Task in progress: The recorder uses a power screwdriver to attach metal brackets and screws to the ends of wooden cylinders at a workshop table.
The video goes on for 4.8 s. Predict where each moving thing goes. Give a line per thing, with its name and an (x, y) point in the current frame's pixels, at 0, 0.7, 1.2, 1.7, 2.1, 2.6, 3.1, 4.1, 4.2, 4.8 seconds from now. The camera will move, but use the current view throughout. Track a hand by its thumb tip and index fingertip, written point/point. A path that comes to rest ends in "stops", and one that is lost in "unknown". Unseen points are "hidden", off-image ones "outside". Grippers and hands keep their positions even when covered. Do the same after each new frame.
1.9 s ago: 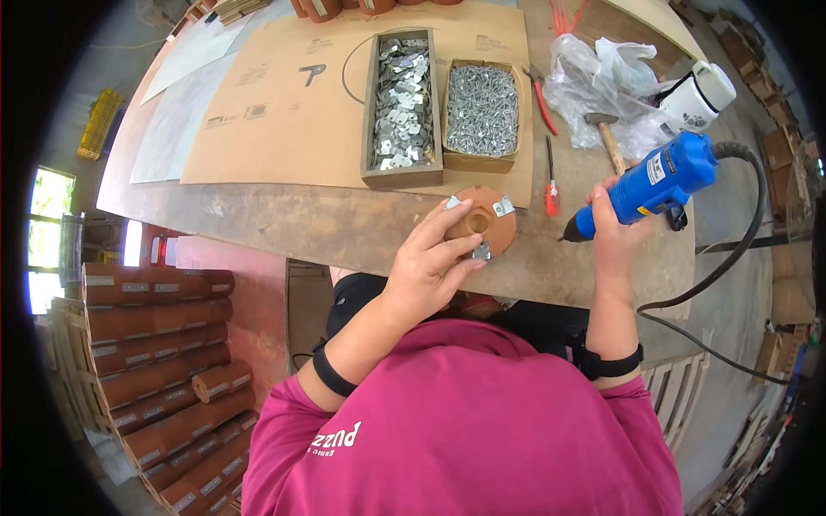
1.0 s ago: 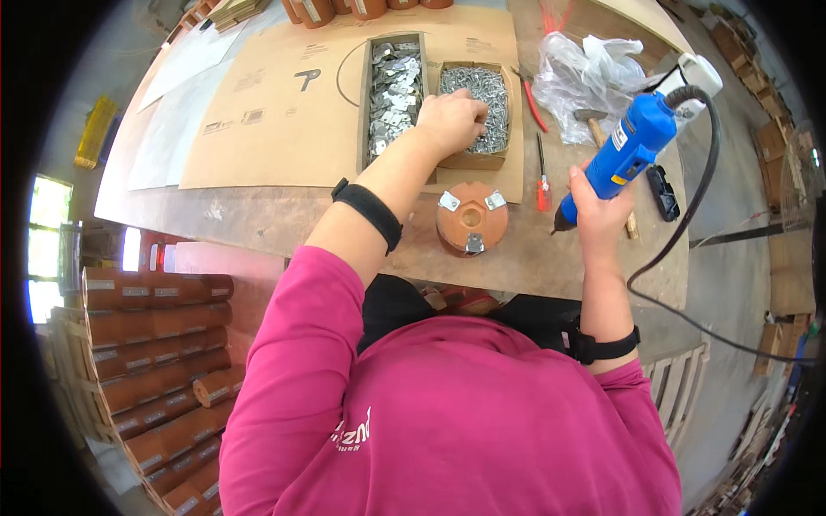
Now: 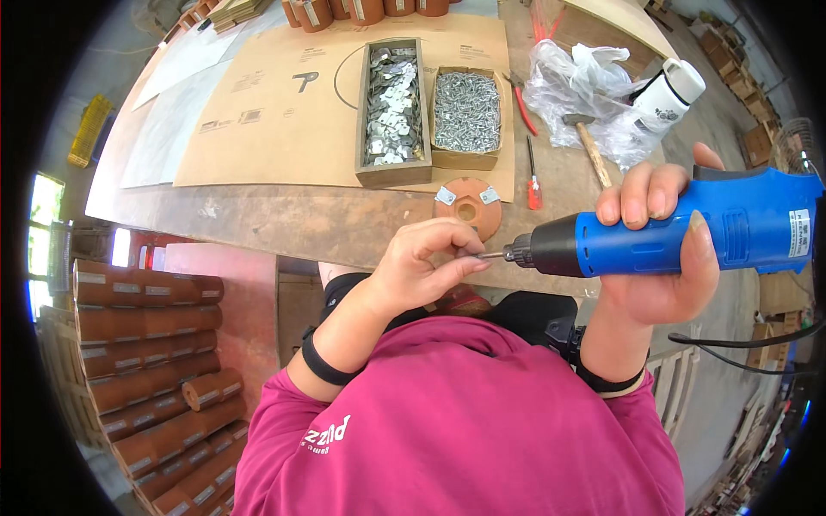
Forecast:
blue power screwdriver: (678, 232) (665, 208) (643, 156) (626, 128) (620, 122) (616, 121) (638, 134) (559, 156) stops
red-handled screwdriver: (533, 184) (533, 184) (533, 184) hidden hidden hidden hidden (532, 185) (533, 187) (579, 170)
left hand: (476, 265)/(473, 254) (476, 250)/(478, 240) (462, 252)/(475, 227) (486, 252)/(474, 201) (485, 253)/(471, 220) (484, 252)/(469, 225) (483, 253)/(470, 224) (470, 252)/(435, 196) (471, 251)/(436, 196) (440, 205)/(433, 197)
right hand: (709, 240)/(697, 133) (648, 221)/(656, 97) (532, 170)/(571, 88) (511, 157)/(545, 91) (498, 158)/(534, 90) (499, 152)/(537, 90) (585, 138)/(599, 91) (526, 202)/(538, 170) (526, 209)/(533, 179) (618, 164)/(609, 163)

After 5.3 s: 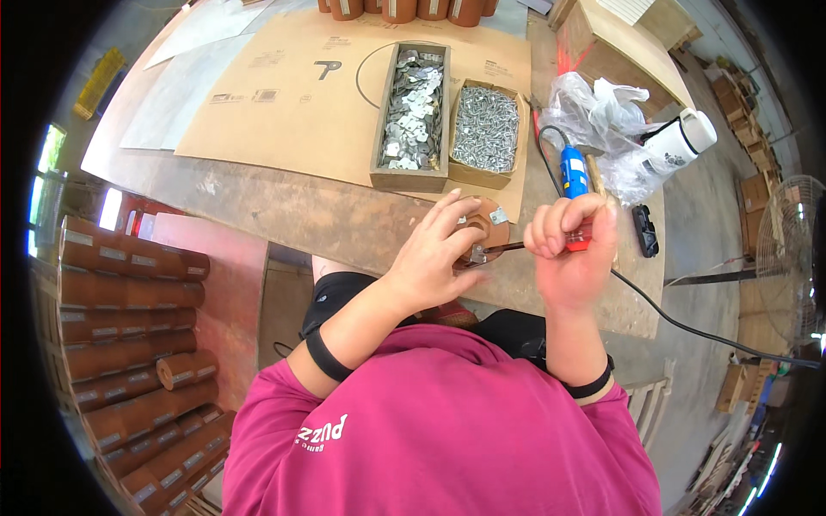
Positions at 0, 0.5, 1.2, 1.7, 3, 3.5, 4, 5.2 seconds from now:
red-handled screwdriver: (549, 244) (531, 238) (518, 228) (533, 230) (523, 233) (512, 229) (503, 223) (564, 245)
right hand: (611, 206)/(572, 228) (587, 199)/(554, 231) (520, 205)/(516, 218) (539, 218)/(530, 235) (561, 192)/(543, 202) (498, 202)/(509, 213) (512, 208)/(529, 197) (572, 220)/(550, 218)

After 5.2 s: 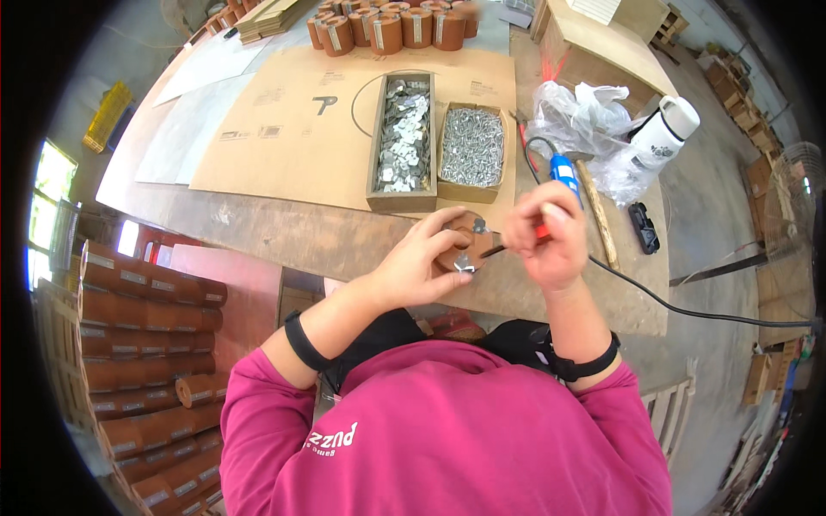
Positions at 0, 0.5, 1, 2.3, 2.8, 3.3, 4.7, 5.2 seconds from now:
red-handled screwdriver: (529, 237) (551, 211) (523, 244) (521, 229) stops
brown wooden cylinder: (465, 243) (460, 243) (408, 175) (353, 21) hidden hidden hidden hidden
brown wooden cylinder: (195, 391) (195, 391) (195, 391) (195, 391) (195, 391) (195, 391) (200, 385) (220, 328)
small metal bracket: (463, 263) (465, 263) (399, 174) hidden hidden hidden hidden hidden
left hand: (464, 281)/(465, 242) (459, 279)/(432, 231) (405, 213)/(388, 159) (355, 56)/(347, 40) (239, 314)/(230, 302) (243, 410)/(234, 413) (208, 385)/(191, 385) (239, 347)/(219, 335)
right hand: (546, 216)/(525, 217) (541, 212)/(539, 204) (522, 232)/(525, 227) (521, 240)/(520, 234) (524, 208)/(528, 185) outside outside outside

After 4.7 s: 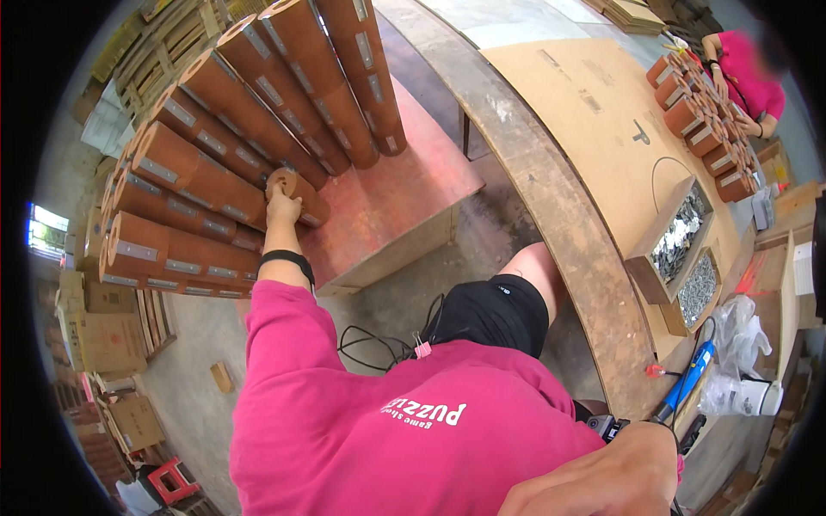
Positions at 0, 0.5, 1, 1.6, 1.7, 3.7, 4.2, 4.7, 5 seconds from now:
brown wooden cylinder: (290, 191) (411, 188) (629, 319) (647, 349) stops
small metal bracket: hidden hidden hidden hidden hidden hidden (660, 254) (649, 359) (640, 364)
left hand: (300, 199)/(281, 182) (406, 220)/(404, 192) (597, 340)/(621, 318) (611, 359)/(647, 307) (612, 360)/(647, 309) (659, 256)/(662, 246) (658, 254)/(660, 245) (640, 362)/(655, 354) (626, 371)/(646, 359)
right hand: outside outside (656, 496)/(659, 481) (662, 392)/(678, 383) (664, 391)/(680, 383) (678, 365)/(688, 376) stops

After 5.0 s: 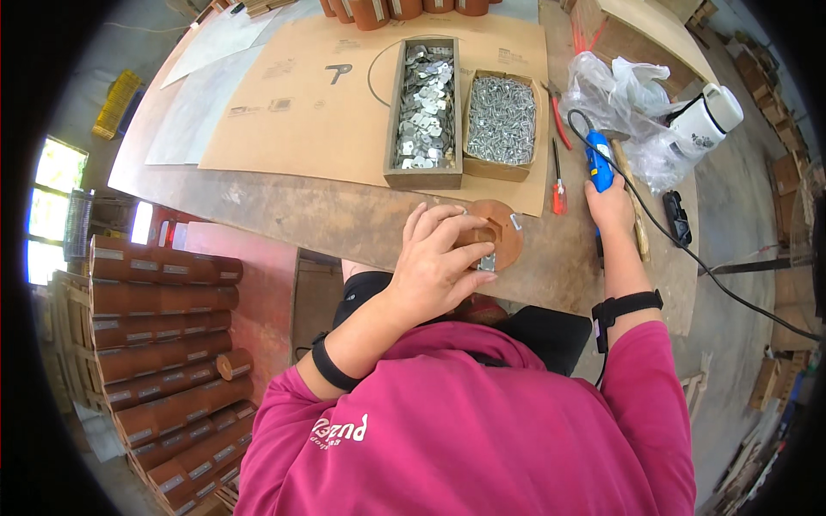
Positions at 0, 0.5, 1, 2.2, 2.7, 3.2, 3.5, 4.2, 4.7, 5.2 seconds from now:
blue power screwdriver: (601, 178) (603, 178) hidden (600, 177) (606, 194) (694, 288) (692, 314) (692, 263) (667, 224) (678, 211)
small silver screw: hidden hidden hidden hidden (517, 202) (492, 305) (489, 306) (498, 268) hidden hidden
left hand: (484, 278)/(488, 251) (481, 276)/(485, 251) (479, 279)/(484, 252) (503, 138)/(502, 131) (517, 210)/(515, 192) (483, 306)/(486, 297) (485, 316)/(486, 304) (490, 276)/(496, 261) (482, 276)/(497, 251) (492, 276)/(500, 247)

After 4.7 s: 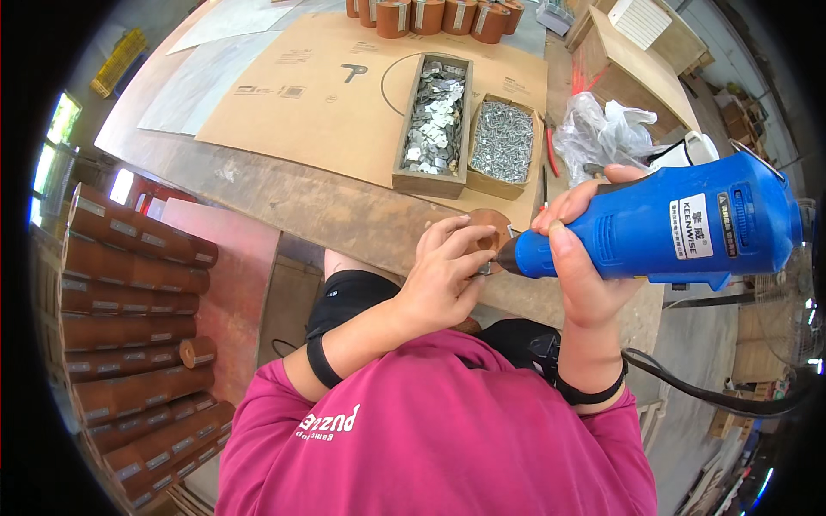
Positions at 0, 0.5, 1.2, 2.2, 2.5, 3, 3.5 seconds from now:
blue power screwdriver: (652, 230) (660, 221) (647, 210) (631, 208) (638, 222) (628, 258) (629, 261)
brown wooden cylinder: (487, 240) (488, 240) (484, 242) (482, 243) (482, 241) (481, 243) (468, 235)
small metal bracket: (484, 268) (486, 268) (481, 268) (479, 269) (480, 267) (478, 264) (449, 219)
left hand: (474, 279)/(491, 257) (483, 281)/(494, 254) (484, 286)/(490, 249) (487, 281)/(482, 253) (488, 279)/(485, 245) (481, 284)/(484, 252) (450, 267)/(464, 230)
right hand: (549, 229)/(610, 163) (553, 217)/(610, 157) (532, 220)/(578, 167) (520, 224)/(567, 163) (552, 227)/(602, 165) (598, 244)/(631, 231) (599, 247)/(629, 234)

